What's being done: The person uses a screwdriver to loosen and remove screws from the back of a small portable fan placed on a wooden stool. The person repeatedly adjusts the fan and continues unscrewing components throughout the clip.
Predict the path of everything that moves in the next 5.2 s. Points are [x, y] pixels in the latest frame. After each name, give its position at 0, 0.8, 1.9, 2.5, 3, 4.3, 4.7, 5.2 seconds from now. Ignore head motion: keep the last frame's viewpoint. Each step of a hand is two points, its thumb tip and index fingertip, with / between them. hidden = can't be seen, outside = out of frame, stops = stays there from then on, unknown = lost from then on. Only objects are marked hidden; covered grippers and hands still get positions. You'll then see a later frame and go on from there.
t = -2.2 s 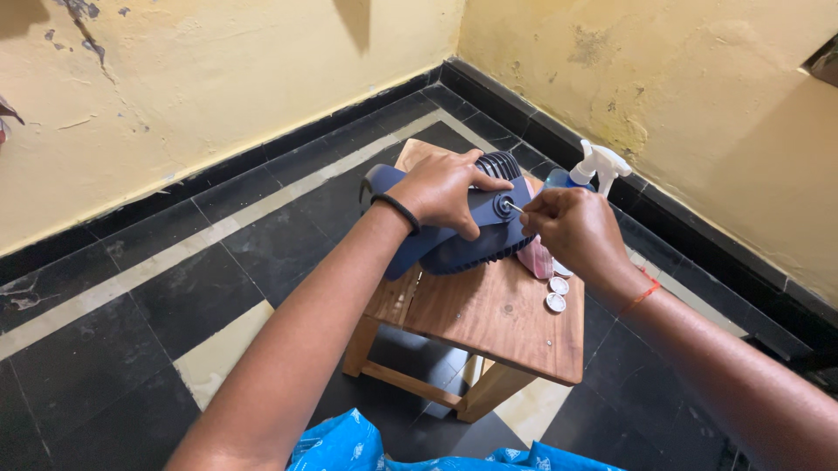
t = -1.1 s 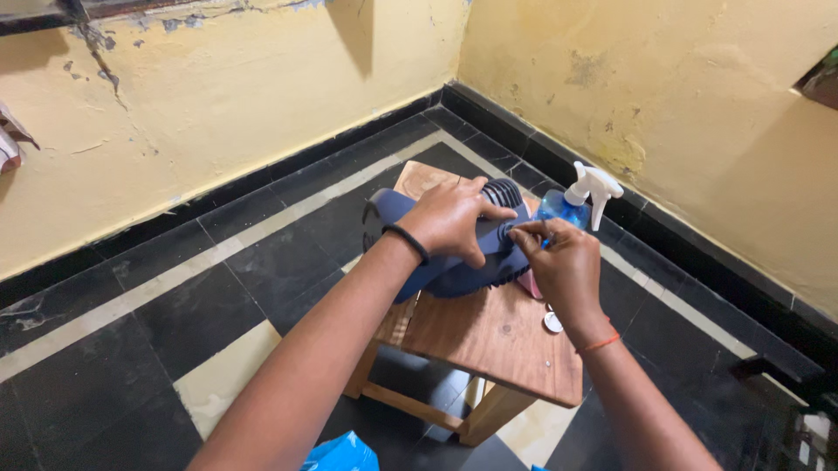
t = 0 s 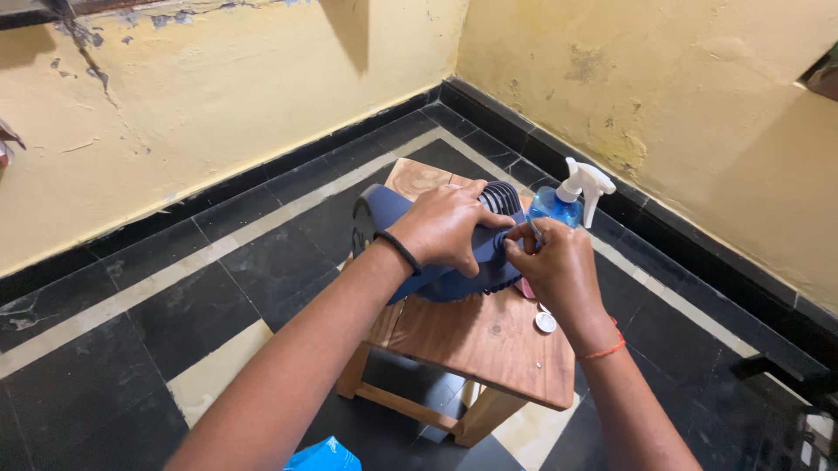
thin screwdriver with clear handle: [536, 235] [539, 254] [495, 310] [488, 322] stops
left hand: [465, 273]/[512, 223] [470, 278]/[517, 234] [465, 265]/[509, 222] [465, 272]/[511, 225] [470, 273]/[518, 229] [472, 278]/[520, 236] [470, 278]/[522, 240] [478, 286]/[527, 243]
right hand: [507, 245]/[515, 237] [512, 256]/[516, 245] [483, 353]/[476, 330] [544, 254]/[544, 250] [513, 248]/[518, 246] [513, 250]/[519, 250] [518, 265]/[521, 258] [524, 256]/[525, 259]

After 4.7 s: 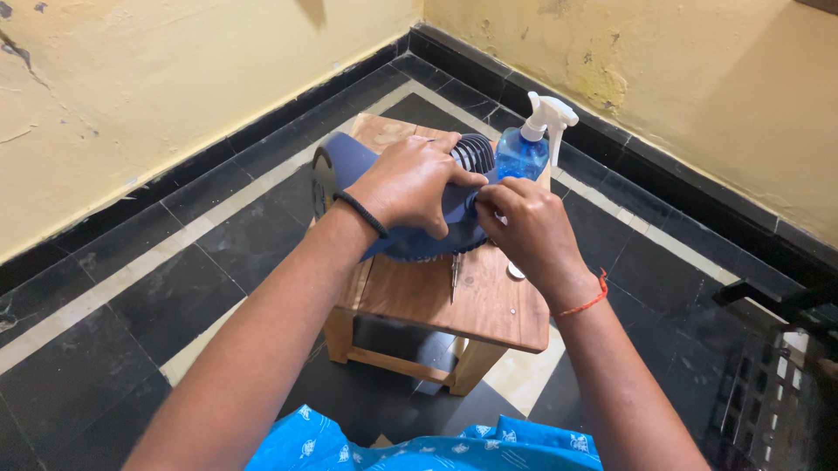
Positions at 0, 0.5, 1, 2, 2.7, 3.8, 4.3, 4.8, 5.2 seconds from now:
small blue portable fan: [406, 201] [408, 200] [411, 204] [415, 210] [397, 181] [406, 190] stops
thin screwdriver with clear handle: [454, 272] [454, 272] [454, 272] [454, 272] [514, 182] [514, 170] [481, 179] stops
left hand: [433, 229]/[485, 182] [443, 236]/[490, 185] [444, 234]/[490, 187] [436, 236]/[483, 184] [401, 192]/[439, 135] [420, 203]/[457, 153] [423, 204]/[462, 152] stops
right hand: [480, 209]/[483, 201] [487, 199]/[490, 203] [487, 208]/[492, 202] [503, 228]/[497, 249] [512, 190]/[514, 200] [500, 175]/[504, 148] [490, 186]/[484, 183] [486, 186]/[482, 183] [484, 185]/[477, 187]

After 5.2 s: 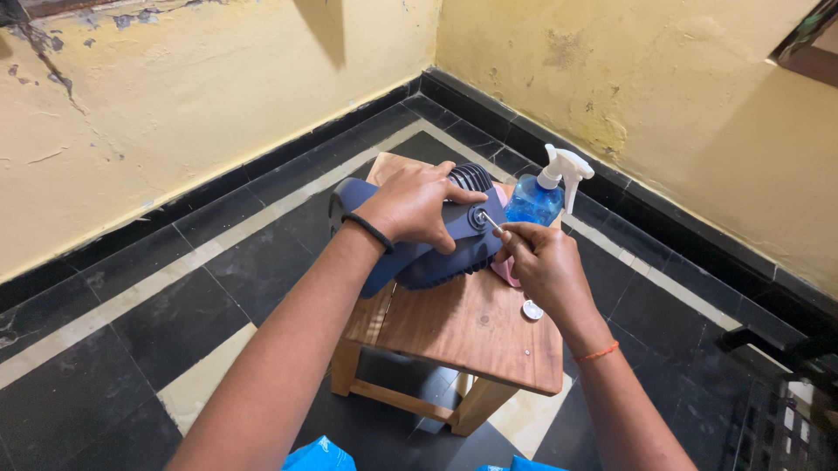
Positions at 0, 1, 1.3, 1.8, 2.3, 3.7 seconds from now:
thin screwdriver with clear handle: [503, 233] [507, 228] [503, 213] [501, 216] [503, 221] [497, 216]
right hand: [504, 232]/[496, 233] [509, 228]/[508, 222] [521, 217]/[504, 215] [514, 228]/[517, 215] [507, 220]/[506, 225] [513, 223]/[514, 220]

